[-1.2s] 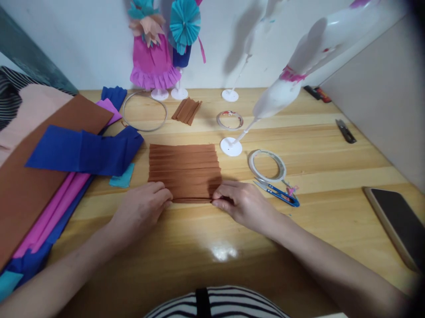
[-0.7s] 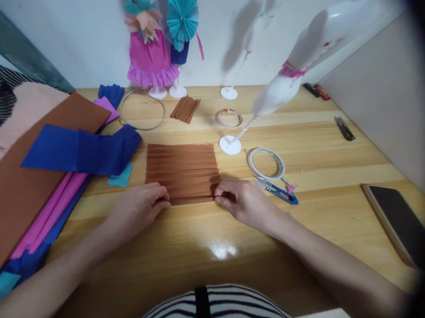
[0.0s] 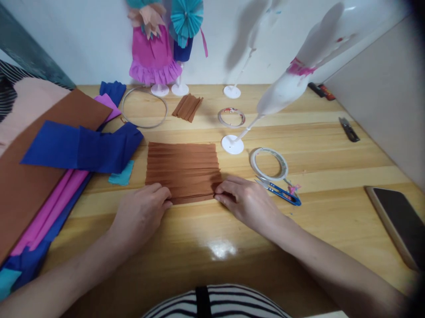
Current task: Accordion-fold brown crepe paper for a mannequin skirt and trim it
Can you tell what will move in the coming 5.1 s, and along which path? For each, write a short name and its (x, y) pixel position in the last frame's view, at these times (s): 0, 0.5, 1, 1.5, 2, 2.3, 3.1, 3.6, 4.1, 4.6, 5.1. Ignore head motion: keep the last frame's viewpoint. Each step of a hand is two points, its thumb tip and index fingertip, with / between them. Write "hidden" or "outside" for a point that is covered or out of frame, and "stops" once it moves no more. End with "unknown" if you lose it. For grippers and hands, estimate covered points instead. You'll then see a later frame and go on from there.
left hand: (166, 199)/(167, 203) (166, 199)/(166, 205) (166, 199)/(168, 204) (162, 199)/(170, 202) (167, 198)/(175, 192) (172, 198)/(173, 199) (169, 193)/(168, 197) (158, 193)/(155, 198) (157, 193)/(159, 192) stops
right hand: (218, 193)/(218, 197) (218, 192)/(221, 200) (222, 187)/(223, 196) (222, 186)/(222, 196) (219, 190)/(216, 195) (218, 192)/(216, 198) (215, 192)/(215, 194) (217, 189)/(217, 194) (216, 189)/(213, 189) (216, 189)/(215, 195) (218, 194)/(219, 201)

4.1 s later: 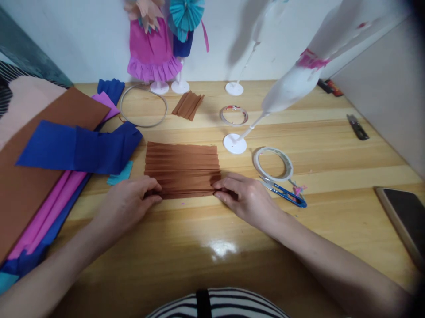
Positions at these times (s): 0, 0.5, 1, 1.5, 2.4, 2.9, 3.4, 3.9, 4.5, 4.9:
large pleated brown crepe paper: (183, 170) (183, 171) (184, 172) (185, 171) (191, 175) (188, 177) (187, 183) stops
left hand: (156, 195)/(159, 194) (156, 195)/(159, 195) (157, 193)/(159, 193) (156, 195)/(158, 196) (156, 195)/(159, 198) (159, 196)/(154, 208) (154, 205)/(151, 212) (152, 203)/(154, 206) stops
right hand: (217, 191)/(214, 190) (218, 191)/(217, 197) (220, 196)/(220, 203) (220, 196)/(222, 204) (223, 200)/(222, 205) (223, 200)/(226, 211) (221, 204)/(221, 211) stops

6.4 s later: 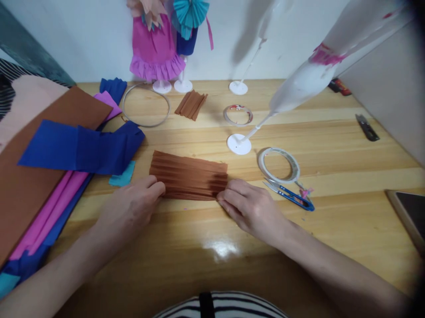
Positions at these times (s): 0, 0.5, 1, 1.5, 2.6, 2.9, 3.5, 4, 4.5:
large pleated brown crepe paper: (188, 178) (185, 179) (181, 179) (184, 179) (181, 183) (181, 182) (181, 184) (182, 180) (182, 180)
left hand: (157, 195)/(159, 199) (195, 207)/(191, 198) (192, 202)/(182, 204) (182, 201)/(183, 190) (196, 206)/(193, 198) (192, 203)/(190, 194) (194, 205)/(189, 198) (193, 205)/(188, 198) (190, 201)/(184, 201)
right hand: (223, 197)/(222, 203) (219, 199)/(218, 204) (215, 202)/(213, 205) (217, 200)/(214, 205) (219, 205)/(215, 211) (221, 205)/(216, 210) (200, 215)/(207, 205) (200, 204)/(204, 205) (202, 207)/(203, 206)

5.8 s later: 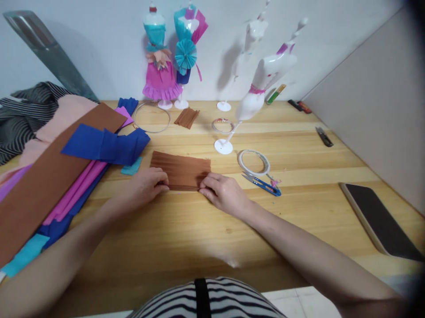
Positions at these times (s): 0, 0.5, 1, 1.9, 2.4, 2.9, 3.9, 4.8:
left hand: (166, 186)/(163, 189) (160, 186)/(156, 189) (160, 187)/(152, 190) (163, 185)/(163, 186) (162, 182)/(163, 186) (160, 183)/(165, 190) (165, 187)/(174, 189) (165, 185)/(170, 191)

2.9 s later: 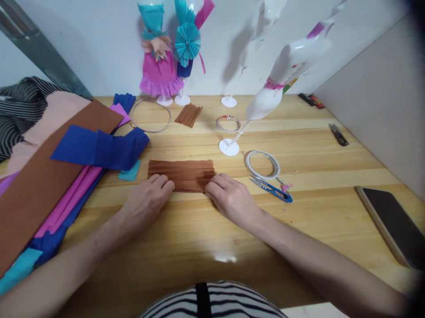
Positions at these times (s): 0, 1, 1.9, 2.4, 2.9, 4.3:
left hand: (161, 189)/(166, 196) (167, 193)/(176, 195) (166, 191)/(171, 198) (163, 189)/(163, 192) (157, 192)/(158, 193) (169, 193)/(163, 196)
right hand: (208, 189)/(209, 194) (206, 192)/(203, 191) stops

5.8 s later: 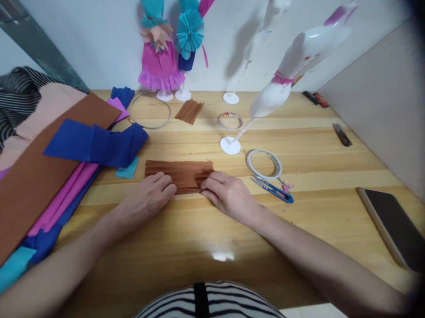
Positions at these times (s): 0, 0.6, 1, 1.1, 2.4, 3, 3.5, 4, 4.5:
left hand: (173, 193)/(169, 197) (166, 188)/(165, 192) (164, 187)/(163, 191) (164, 187)/(163, 191) (163, 187)/(162, 195) (149, 183)/(154, 189) (170, 191)/(176, 188) (174, 188)/(177, 193) (173, 185)/(174, 190)
right hand: (202, 190)/(202, 191) (206, 188)/(205, 192) (205, 187)/(203, 188) (206, 186)/(203, 187) (208, 185)/(207, 189) (210, 185)/(206, 188) (208, 186)/(206, 189) (209, 184)/(207, 187) (212, 185)/(213, 189)

